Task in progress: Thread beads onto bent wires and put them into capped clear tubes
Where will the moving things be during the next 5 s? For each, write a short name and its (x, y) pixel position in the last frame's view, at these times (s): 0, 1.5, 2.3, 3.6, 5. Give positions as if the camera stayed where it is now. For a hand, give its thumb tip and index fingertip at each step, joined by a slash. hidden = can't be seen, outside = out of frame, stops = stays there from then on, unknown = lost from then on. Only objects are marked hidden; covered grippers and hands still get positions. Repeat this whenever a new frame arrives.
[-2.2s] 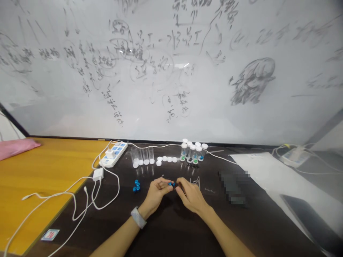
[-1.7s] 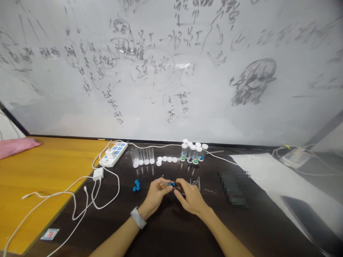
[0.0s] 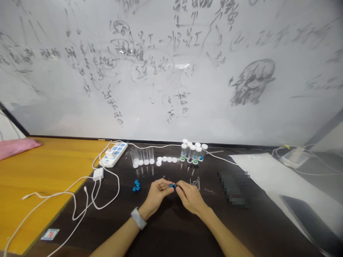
blue bead: (173, 186) (172, 185) (171, 185) (174, 183) (163, 187)
thin metal wire: hidden hidden hidden (172, 172) (169, 183)
clear plastic tube: (135, 158) (135, 158) (135, 158) (134, 158) (166, 185)
left hand: (174, 190)/(172, 185) (174, 189)/(172, 184) (173, 189)/(172, 184) (137, 157)/(132, 157) (169, 190)/(170, 181)
right hand: (178, 187)/(177, 192) (177, 188)/(176, 188) (175, 186)/(174, 192) (176, 182)/(170, 181) (177, 182)/(175, 181)

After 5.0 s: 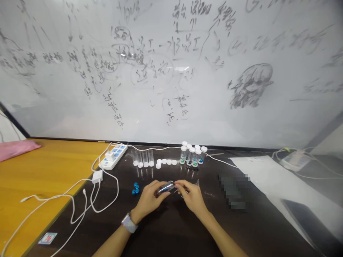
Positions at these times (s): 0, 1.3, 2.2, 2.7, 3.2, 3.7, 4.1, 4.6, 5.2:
clear plastic tube: (166, 188) (164, 189) (163, 186) (167, 193) (169, 193) (160, 186) (161, 186) (164, 181) (167, 186)
white tube cap: (174, 162) (174, 162) (174, 162) (174, 162) (174, 162) (174, 162) (173, 165) (174, 180) (175, 180)
left hand: (169, 193)/(170, 184) (169, 194)/(169, 185) (164, 186)/(166, 181) (170, 196)/(172, 189) (171, 196)/(173, 190) (159, 182)/(164, 177) (161, 183)/(165, 175) (164, 185)/(165, 180) (166, 189)/(169, 182)
right hand: (177, 185)/(174, 184) (174, 189)/(167, 190) (181, 182)/(179, 185) (177, 186)/(175, 187) (175, 184)/(177, 185) (177, 175)/(176, 167) (175, 168)/(173, 168) (174, 181)/(172, 175) (176, 182)/(175, 176)

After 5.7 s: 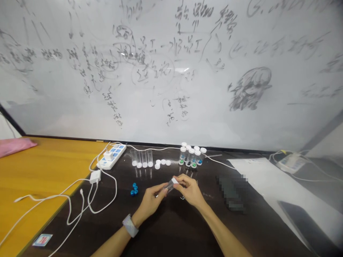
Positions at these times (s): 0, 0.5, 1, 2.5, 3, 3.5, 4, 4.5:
blue bead: hidden hidden (181, 177) (201, 167) stops
clear plastic tube: (168, 186) (169, 184) (185, 171) (203, 162) stops
white tube cap: (175, 181) (174, 179) (193, 163) (205, 154) stops
blue bead: (136, 191) (136, 191) (136, 191) hidden (139, 193) (160, 178) (168, 187) (171, 198)
thin metal wire: hidden hidden hidden hidden hidden hidden (192, 178) (182, 185)
left hand: (167, 189)/(170, 184) (167, 187)/(169, 184) (157, 181)/(159, 178) (141, 182)/(142, 178) (141, 193)/(142, 192) (159, 179)/(161, 174) (168, 188)/(170, 183) (173, 194)/(174, 193)
right hand: (174, 184)/(174, 183) (174, 180)/(172, 180) (187, 169)/(188, 166) (178, 182)/(176, 181) (182, 179)/(180, 179) (197, 181)/(195, 180) (195, 181)/(193, 184) (187, 181)/(184, 184)

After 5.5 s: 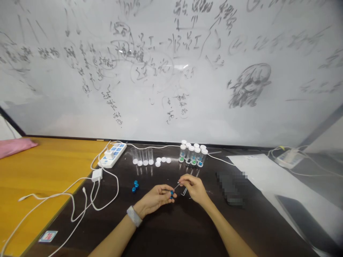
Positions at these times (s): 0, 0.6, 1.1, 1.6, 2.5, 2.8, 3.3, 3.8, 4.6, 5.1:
blue bead: (172, 193) (172, 190) (172, 192) (173, 192) (175, 194) (174, 192) (161, 177) (162, 178) (167, 182) (168, 182)
thin metal wire: (177, 186) (176, 187) (176, 188) (176, 187) (176, 183) (174, 183) (160, 170) (160, 172) (166, 174) (166, 174)
left hand: (172, 194)/(174, 191) (174, 192)/(175, 188) (175, 193)/(176, 190) (174, 194)/(176, 190) (175, 197)/(177, 191) (175, 196)/(177, 190) (162, 178)/(162, 174) (162, 180)/(162, 174) (168, 185)/(168, 179) (169, 185)/(168, 179)
right hand: (181, 180)/(179, 183) (183, 180)/(179, 183) (182, 181)/(178, 186) (182, 182)/(177, 184) (175, 183)/(175, 175) (175, 182)/(174, 174) (177, 181)/(174, 181) (167, 179)/(167, 181) (171, 180)/(171, 181) (176, 177)/(174, 177)

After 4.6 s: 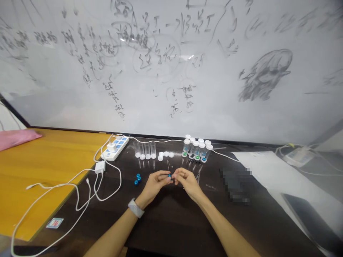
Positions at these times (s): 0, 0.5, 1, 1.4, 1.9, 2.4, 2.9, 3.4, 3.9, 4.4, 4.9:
right hand: (174, 174)/(174, 175) (179, 172)/(177, 172) (181, 174)/(179, 172) (180, 173)/(179, 170) (175, 173)/(173, 174) (174, 174)/(171, 177) (173, 175)/(170, 177) (174, 176)/(171, 179) (175, 178)/(170, 179) (174, 177)/(170, 176) (175, 177)/(171, 180)

